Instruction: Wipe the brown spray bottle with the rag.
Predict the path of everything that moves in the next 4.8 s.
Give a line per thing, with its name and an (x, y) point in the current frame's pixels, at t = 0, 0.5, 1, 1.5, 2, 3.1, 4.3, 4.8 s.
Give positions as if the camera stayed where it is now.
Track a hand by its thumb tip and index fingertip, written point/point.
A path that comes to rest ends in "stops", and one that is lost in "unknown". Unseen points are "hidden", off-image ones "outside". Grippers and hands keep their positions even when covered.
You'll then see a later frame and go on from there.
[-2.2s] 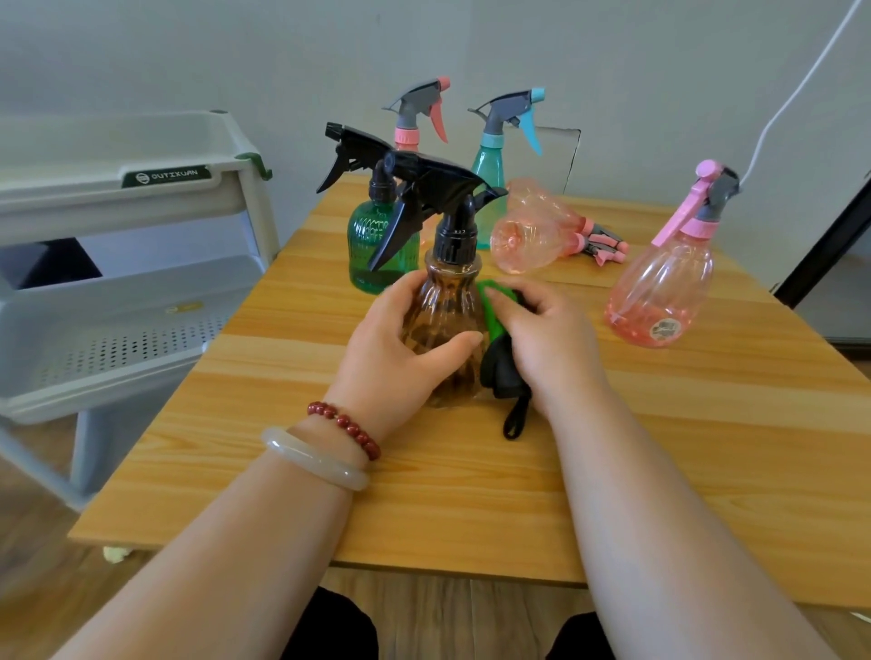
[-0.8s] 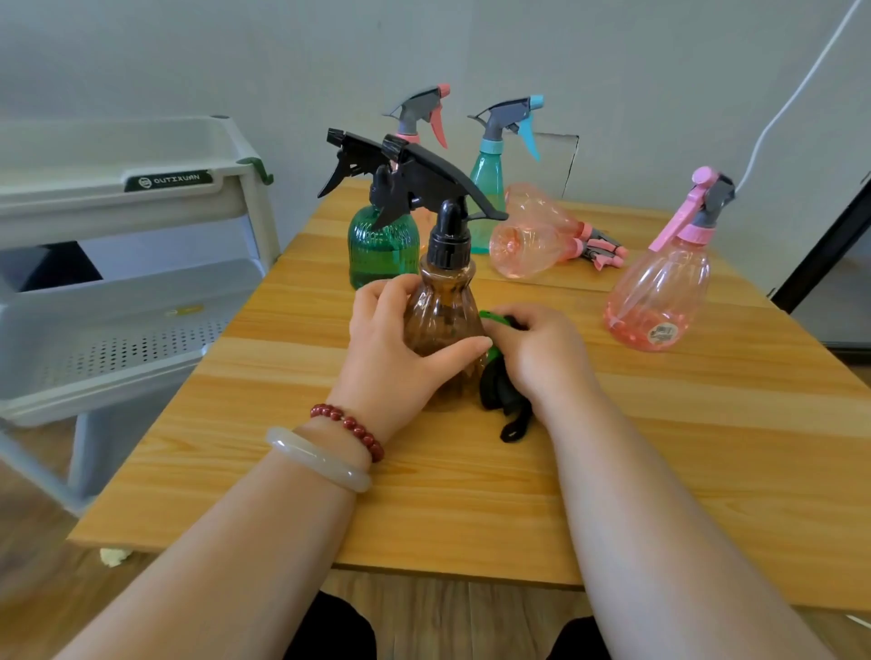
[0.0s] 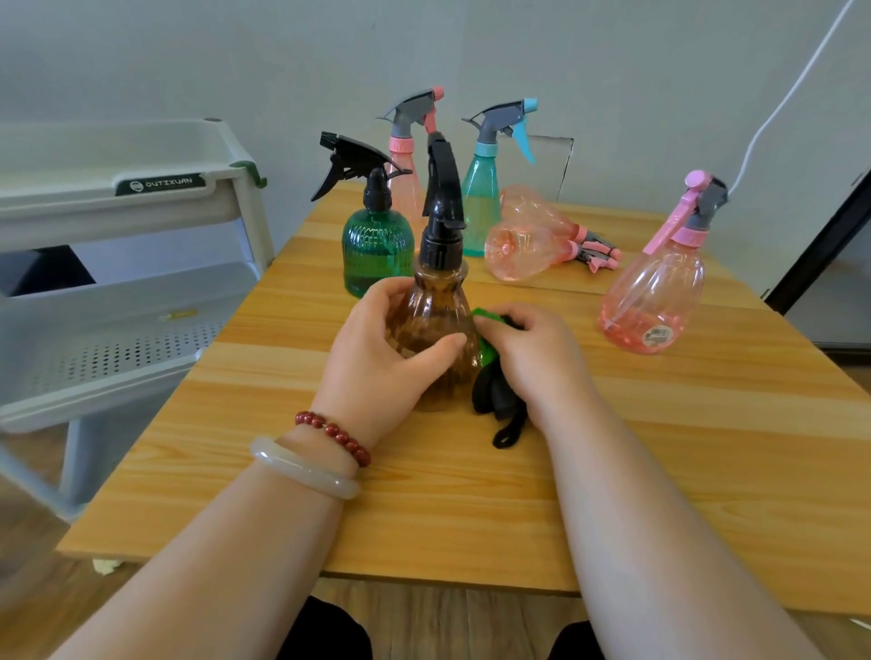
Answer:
brown spray bottle: (437, 305) (436, 307) (424, 295) (412, 274) (381, 274) (374, 253) (412, 242) (395, 247)
green and black rag: (491, 370) (481, 354) (484, 327) (482, 274) (451, 267) (431, 272) (481, 302) (463, 279)
left hand: (463, 336)/(427, 281) (469, 345)/(427, 276) (454, 308)/(425, 264) (472, 312)/(429, 257) (414, 278)/(395, 255) (412, 277)/(387, 244) (411, 267)/(394, 233) (423, 277)/(387, 243)
right hand: (472, 304)/(461, 308) (483, 279)/(447, 286) (478, 272)/(447, 266) (499, 265)/(478, 246) (462, 276)/(449, 233) (436, 291)/(429, 235) (499, 265)/(486, 219) (466, 279)/(458, 226)

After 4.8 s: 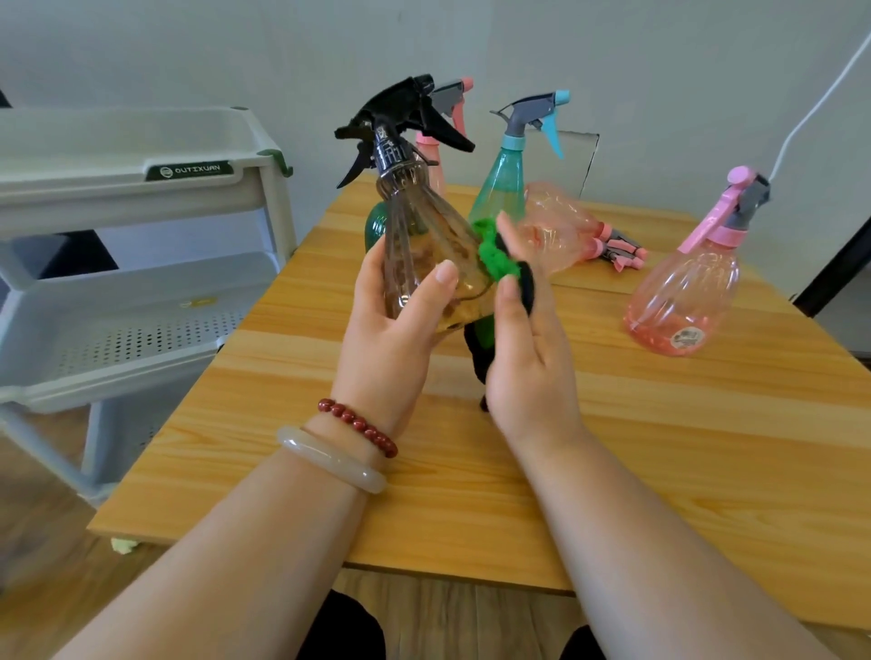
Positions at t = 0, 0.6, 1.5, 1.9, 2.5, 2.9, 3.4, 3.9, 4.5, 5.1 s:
brown spray bottle: (426, 238) (415, 231) (445, 234) (420, 234) (418, 235) (437, 237) (429, 242) (437, 236) (445, 242) (428, 241)
green and black rag: (495, 272) (478, 265) (513, 303) (486, 269) (485, 270) (508, 310) (491, 274) (504, 303) (510, 308) (498, 296)
left hand: (456, 270)/(416, 235) (444, 268)/(419, 236) (461, 273)/(412, 215) (450, 272)/(396, 219) (452, 266)/(394, 219) (450, 267)/(409, 214) (436, 265)/(407, 204) (443, 269)/(410, 206) (446, 271)/(418, 203) (442, 267)/(407, 203)
right hand: (500, 272)/(492, 218) (487, 275)/(475, 222) (531, 261)/(519, 219) (490, 274)/(488, 213) (488, 281)/(488, 219) (527, 266)/(508, 229) (495, 270)/(495, 209) (519, 271)/(510, 225) (532, 263)/(523, 217) (503, 275)/(502, 218)

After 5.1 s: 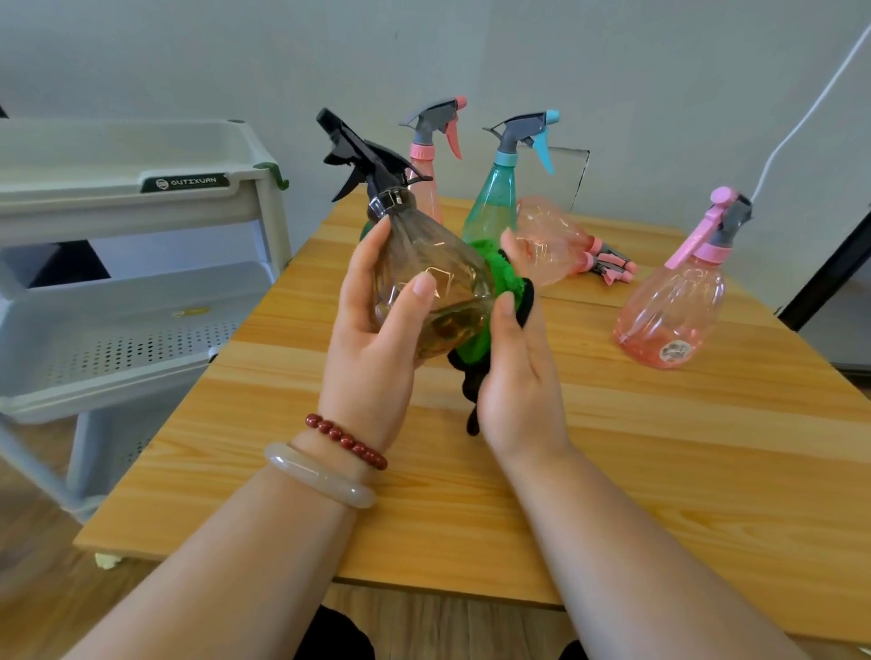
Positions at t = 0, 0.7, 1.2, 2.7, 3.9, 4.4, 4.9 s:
brown spray bottle: (422, 257) (427, 259) (433, 273) (434, 265) (441, 270) (462, 300) (453, 318)
green and black rag: (490, 310) (495, 298) (479, 284) (502, 313) (511, 299) (546, 289) (507, 332)
left hand: (435, 283)/(401, 220) (439, 286)/(409, 223) (449, 292)/(437, 236) (444, 293)/(425, 236) (429, 285)/(424, 233) (500, 335)/(473, 242) (463, 303)/(455, 270)
right hand: (495, 290)/(494, 235) (508, 281)/(492, 237) (487, 299)/(483, 237) (512, 278)/(489, 240) (521, 286)/(501, 242) (532, 277)/(519, 261) (517, 288)/(480, 307)

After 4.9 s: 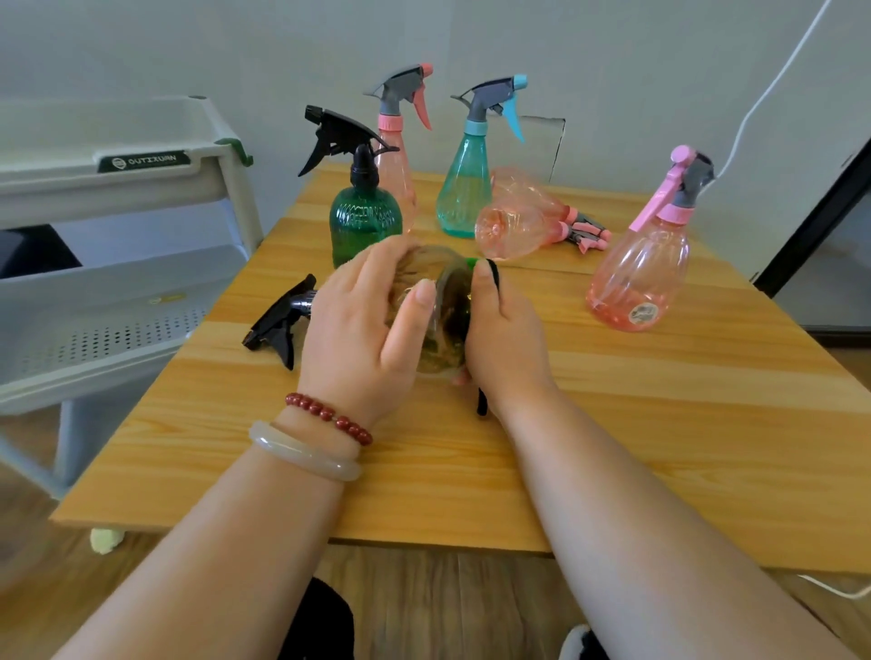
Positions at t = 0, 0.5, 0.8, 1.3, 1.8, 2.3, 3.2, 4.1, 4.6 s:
brown spray bottle: (415, 286) (416, 322) stops
green and black rag: (474, 299) (480, 298) (459, 309) (437, 317) (433, 334) (463, 349) (448, 309) (446, 335) (457, 362)
left hand: (421, 269)/(417, 238) (402, 271)/(413, 267) (387, 265)/(413, 256) (390, 267)/(412, 261) (388, 267)/(415, 263) (381, 264)/(407, 268) (390, 267)/(411, 267) stops
right hand: (481, 255)/(447, 276) (505, 240)/(485, 269) (452, 282)/(431, 274) (427, 289)/(438, 241) (426, 309)/(439, 255) (459, 311)/(451, 282) (440, 266)/(433, 243) (443, 291)/(435, 273) (448, 317)/(441, 311)

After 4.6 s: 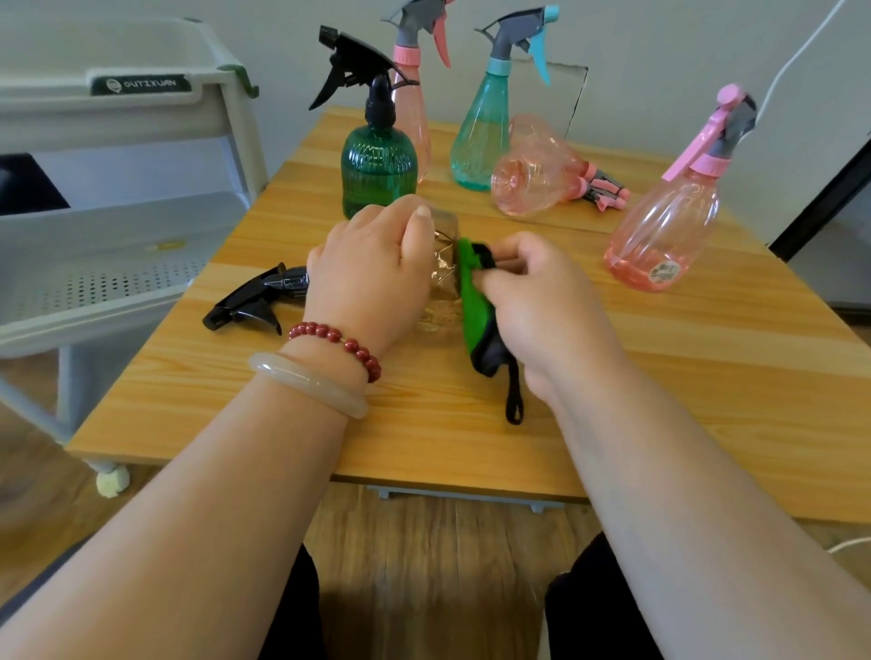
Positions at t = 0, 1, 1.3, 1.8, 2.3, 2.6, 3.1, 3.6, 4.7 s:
green and black rag: (479, 310) (486, 346) (477, 285) (474, 254) (475, 267) (475, 281) (479, 312) (479, 311) (478, 303)
right hand: (471, 264)/(466, 256) (479, 304)/(474, 299) (472, 259)/(464, 245) (470, 222)/(462, 198) (467, 228)/(455, 204) (469, 245)/(460, 222) (470, 267)/(462, 248) (473, 268)/(465, 249) (469, 272)/(466, 257)

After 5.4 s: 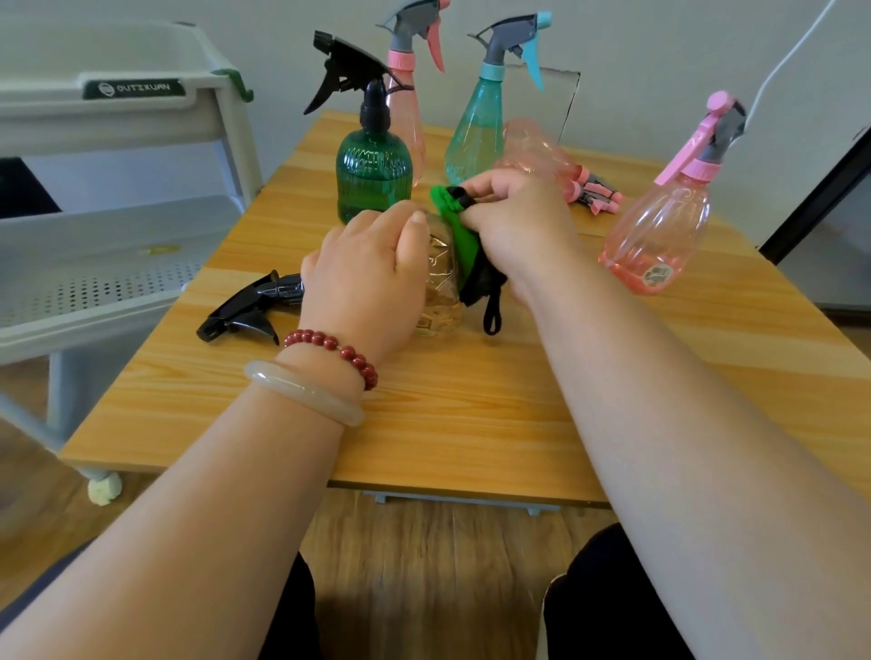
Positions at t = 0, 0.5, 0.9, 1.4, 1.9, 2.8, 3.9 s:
brown spray bottle: (435, 276) (434, 276) (430, 278) (432, 276) (431, 276) (415, 277) (409, 223)
green and black rag: (470, 248) (470, 263) (478, 292) (490, 337) (478, 307) (507, 335) (507, 335)
left hand: (405, 211)/(426, 214) (399, 213)/(419, 209) (392, 210)/(419, 203) (391, 209)/(418, 204) (393, 210)/(418, 209) (385, 198)/(394, 177) (448, 220)/(416, 201)
right hand: (463, 218)/(446, 197) (466, 237)/(442, 218) (466, 272)/(455, 261) (471, 307)/(466, 295) (483, 277)/(462, 266) (420, 263)/(452, 163) (416, 311)/(472, 232)

